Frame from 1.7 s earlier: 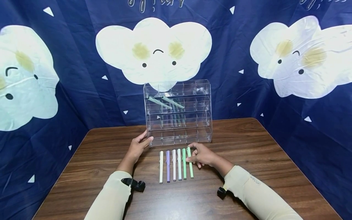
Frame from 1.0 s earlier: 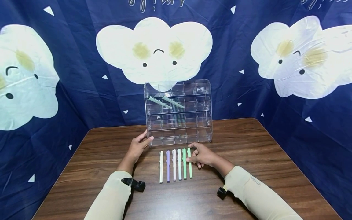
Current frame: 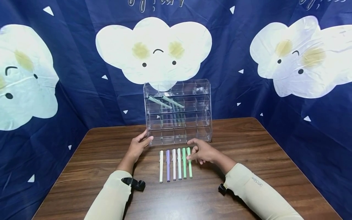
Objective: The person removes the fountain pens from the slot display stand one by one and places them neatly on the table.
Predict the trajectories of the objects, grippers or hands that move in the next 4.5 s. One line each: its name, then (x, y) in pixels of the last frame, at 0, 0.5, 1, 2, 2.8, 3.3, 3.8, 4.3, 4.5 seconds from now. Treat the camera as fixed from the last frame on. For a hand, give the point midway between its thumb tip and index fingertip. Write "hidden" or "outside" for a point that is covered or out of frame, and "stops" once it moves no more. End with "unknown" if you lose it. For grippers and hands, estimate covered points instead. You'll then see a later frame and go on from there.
right hand: (182, 151) (182, 147) (180, 134) (174, 109) (169, 98) (166, 100) (164, 100) stops

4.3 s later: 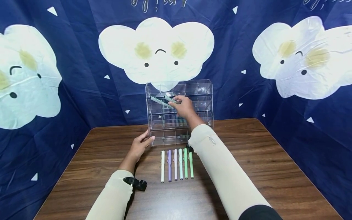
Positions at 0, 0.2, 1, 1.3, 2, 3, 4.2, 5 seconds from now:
teal fountain pen: (175, 102) (174, 101) (176, 98) (175, 94) (182, 88) (186, 120) (196, 149) (196, 159)
right hand: (166, 101) (166, 101) (168, 97) (169, 93) (175, 86) (178, 119) (187, 140) (188, 150)

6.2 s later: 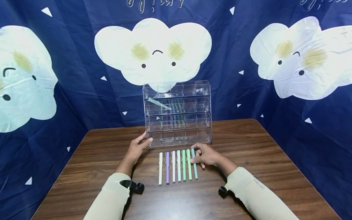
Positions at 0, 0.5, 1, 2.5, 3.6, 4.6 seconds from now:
right hand: (186, 156) (186, 155) (185, 154) (190, 152) (181, 125) (163, 103)

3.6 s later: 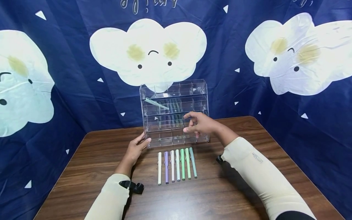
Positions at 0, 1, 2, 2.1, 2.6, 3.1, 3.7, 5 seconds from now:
light blue fountain pen: (157, 104) (157, 104) (157, 104) (156, 104) (156, 104) (156, 104) (156, 103) (165, 86)
right hand: (178, 124) (160, 103) (153, 103) (152, 103) (149, 103) (148, 103) (148, 103) (158, 87)

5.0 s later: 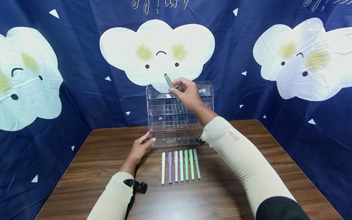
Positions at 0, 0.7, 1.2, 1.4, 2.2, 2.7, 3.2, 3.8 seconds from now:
light blue fountain pen: (172, 87) (193, 108) (198, 125) (199, 131) (204, 144) (204, 154) (204, 159) (203, 162)
right hand: (165, 87) (186, 97) (189, 114) (190, 121) (196, 135) (195, 146) (195, 151) (193, 154)

